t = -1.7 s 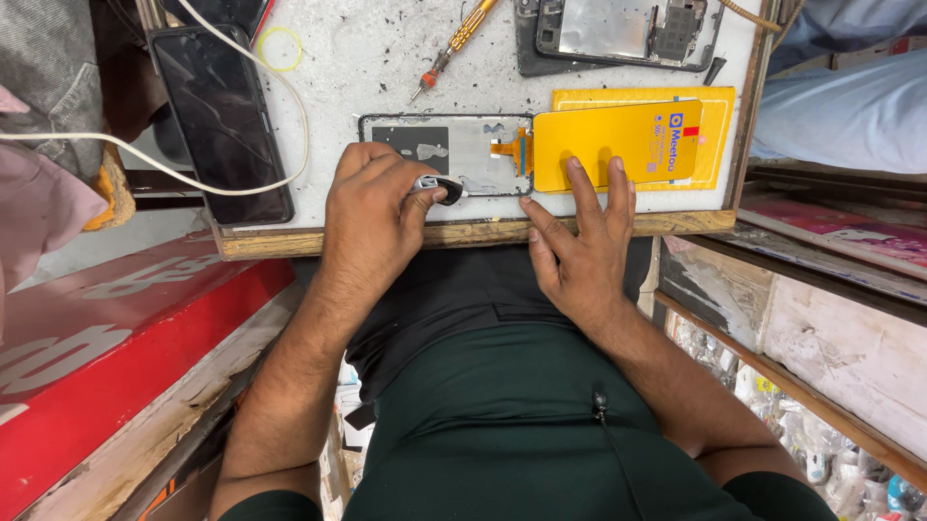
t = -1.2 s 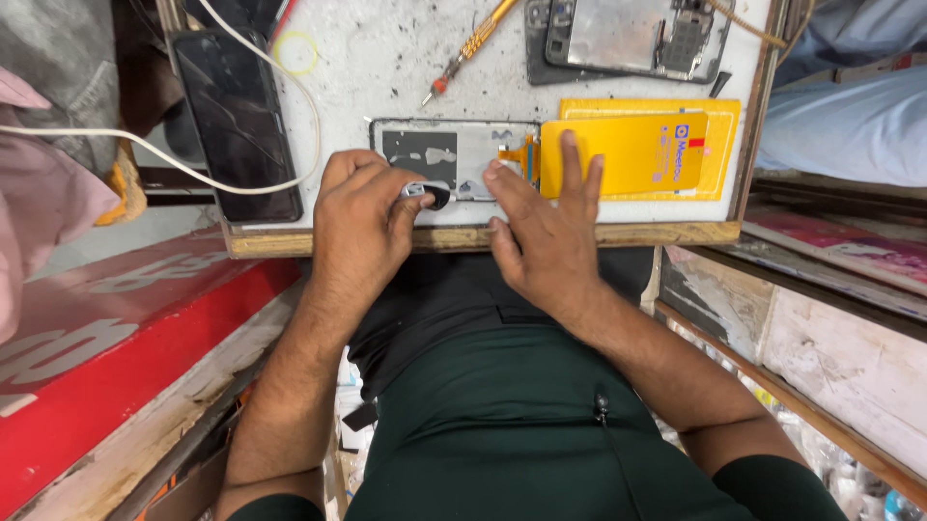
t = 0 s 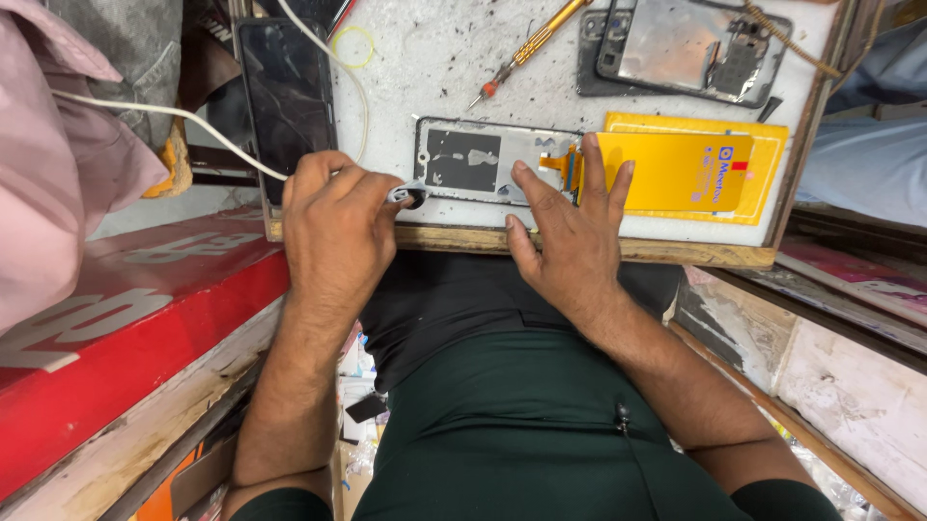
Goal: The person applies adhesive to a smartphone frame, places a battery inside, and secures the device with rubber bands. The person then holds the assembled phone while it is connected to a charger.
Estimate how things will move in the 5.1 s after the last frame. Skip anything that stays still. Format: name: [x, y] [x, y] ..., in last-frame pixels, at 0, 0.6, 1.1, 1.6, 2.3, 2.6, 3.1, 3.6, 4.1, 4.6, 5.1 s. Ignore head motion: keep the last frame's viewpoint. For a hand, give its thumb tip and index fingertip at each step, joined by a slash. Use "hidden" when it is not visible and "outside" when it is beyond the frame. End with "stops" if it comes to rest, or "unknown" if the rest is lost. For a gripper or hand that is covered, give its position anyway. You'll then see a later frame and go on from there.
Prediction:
black adhesive tube: [407, 197] [399, 188] [396, 175] [315, 190] [623, 243] [631, 231] [610, 212] [575, 211] [435, 174] [425, 172] [529, 184]
replacement phone screen with yellow backing: [666, 171] [666, 171] [666, 171] [666, 171] [659, 181] [654, 177] [672, 191] [651, 189] [594, 39] [552, 34] [558, 41]
open smartphone frame: [498, 164] [498, 164] [498, 164] [498, 164] [498, 164] [498, 164] [498, 164] [498, 164] [502, 152] [475, 120] [484, 118]
left hand: [391, 200]/[394, 181] [374, 185]/[385, 173] [375, 167]/[383, 157] [326, 199]/[319, 179] [598, 249]/[621, 232] [609, 244]/[634, 224] [583, 221]/[613, 217] [545, 216]/[579, 205] [424, 193]/[446, 170] [435, 188]/[425, 156] [502, 198]/[520, 163]
right hand: [511, 221]/[517, 167] [511, 221]/[517, 167] [510, 222]/[516, 168] [568, 222]/[583, 169] [662, 240]/[636, 148] [669, 243]/[640, 126] [731, 209]/[707, 139] [719, 201]/[638, 160] [598, 54]/[580, 31] [573, 26]/outside [590, 33]/[577, 13]

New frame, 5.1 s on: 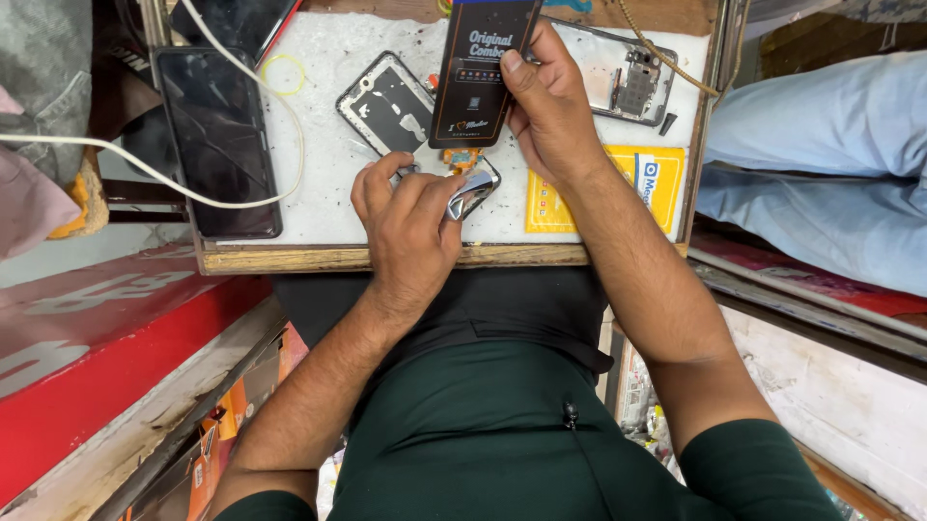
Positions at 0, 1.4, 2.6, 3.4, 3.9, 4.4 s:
right hand: [509, 57]/[496, 40] [514, 62]/[500, 43] [506, 63]/[490, 34] stops

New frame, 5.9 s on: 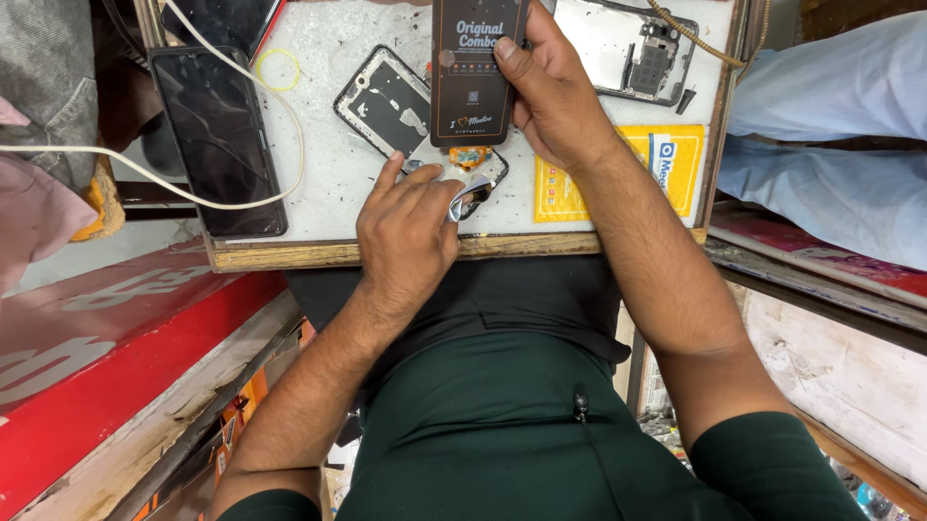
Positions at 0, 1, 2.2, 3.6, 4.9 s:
black adhesive tube: [469, 198] [445, 228] [436, 232] [323, 218] [308, 205]
replacement phone screen with yellow backing: [477, 58] [476, 61] [478, 62] [481, 66] [455, 125]
open smartphone frame: [419, 127] [419, 127] [419, 127] [419, 127] [384, 98]
left hand: [440, 212]/[454, 183] [416, 239]/[430, 217] [404, 241]/[419, 222] [337, 204]/[275, 170] [417, 140]/[394, 107]
right hand: [504, 41]/[482, 6] [503, 46]/[477, 7] [504, 47]/[480, 8] [505, 53]/[477, 18] [469, 202]/[506, 80]

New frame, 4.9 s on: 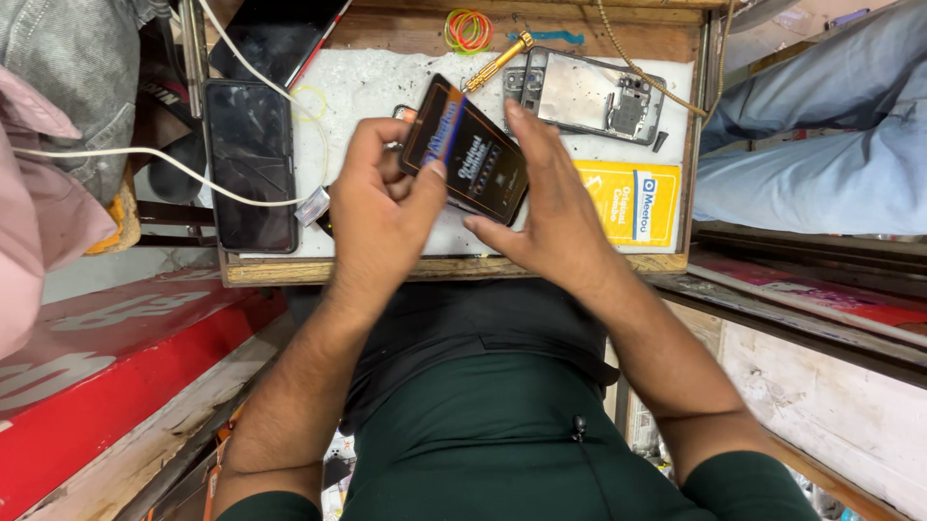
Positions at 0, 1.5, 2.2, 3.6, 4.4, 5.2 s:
replacement phone screen with yellow backing: [471, 152] [630, 201] [612, 201] [587, 204] stops
open smartphone frame: [408, 127] [467, 172] stops
left hand: [438, 163]/[419, 135] [662, 275]/[661, 188] [506, 196]/[509, 175] [504, 214]/[509, 197] [502, 201]/[513, 180] [502, 202]/[516, 182]
right hand: [477, 222]/[517, 114] [594, 234]/[613, 137] [568, 245]/[617, 142] [543, 242]/[586, 149] stops

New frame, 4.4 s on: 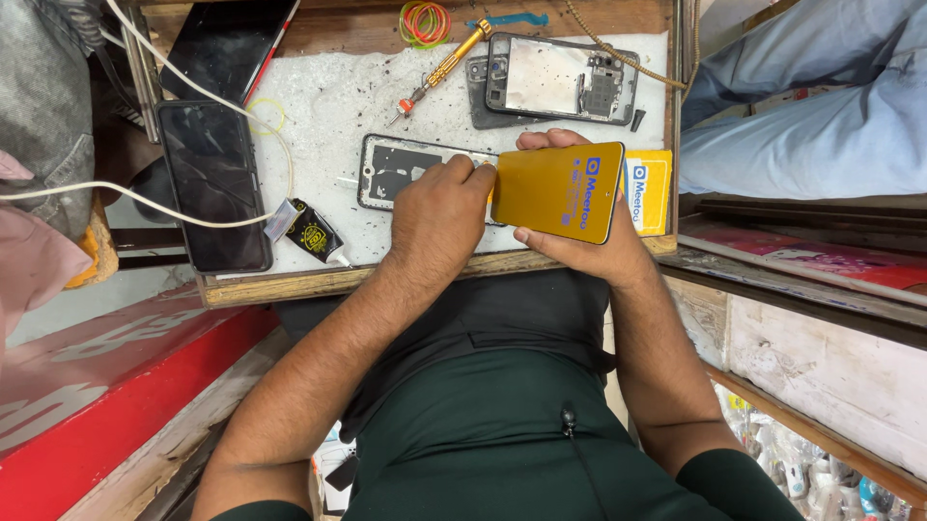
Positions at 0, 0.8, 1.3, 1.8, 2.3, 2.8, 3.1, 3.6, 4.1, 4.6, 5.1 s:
left hand: [475, 195]/[485, 172] [476, 196]/[487, 174] [468, 200]/[482, 178] [477, 210]/[481, 192] [476, 209]/[479, 195] [476, 214]/[477, 203] [477, 217]/[476, 206] [474, 212]/[476, 203] [476, 215]/[478, 204] [478, 217]/[478, 206] [471, 216]/[472, 205]

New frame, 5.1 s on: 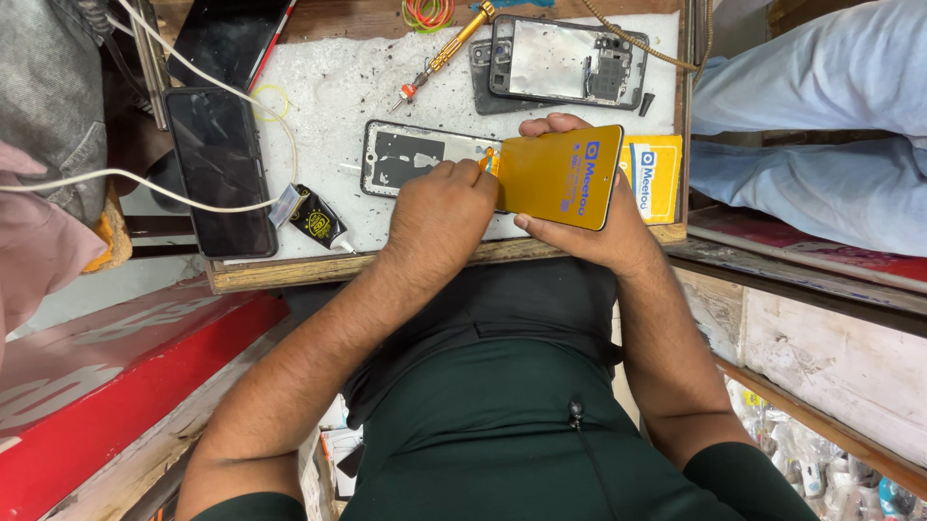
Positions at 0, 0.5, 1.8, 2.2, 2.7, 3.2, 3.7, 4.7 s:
black adhesive tube: [314, 219] [314, 219] [314, 219] [322, 215] [397, 144] [406, 11] stops
replacement phone screen with yellow backing: [559, 177] [559, 176] [573, 171] [538, 154] [532, 146] [455, 164] [429, 172] [443, 165]
left hand: [475, 203]/[476, 191] [487, 205]/[485, 195] [383, 323]/[359, 328] [307, 218]/[278, 198] [363, 117]/[346, 100] [416, 188]/[425, 95] [395, 202]/[429, 127] [404, 207]/[435, 157]
right hand: [520, 225]/[552, 119] [520, 223]/[553, 117] [538, 226]/[572, 106] [513, 214]/[541, 78] [508, 213]/[540, 75] [466, 215]/[458, 98] [444, 213]/[440, 138] [521, 228]/[510, 184]

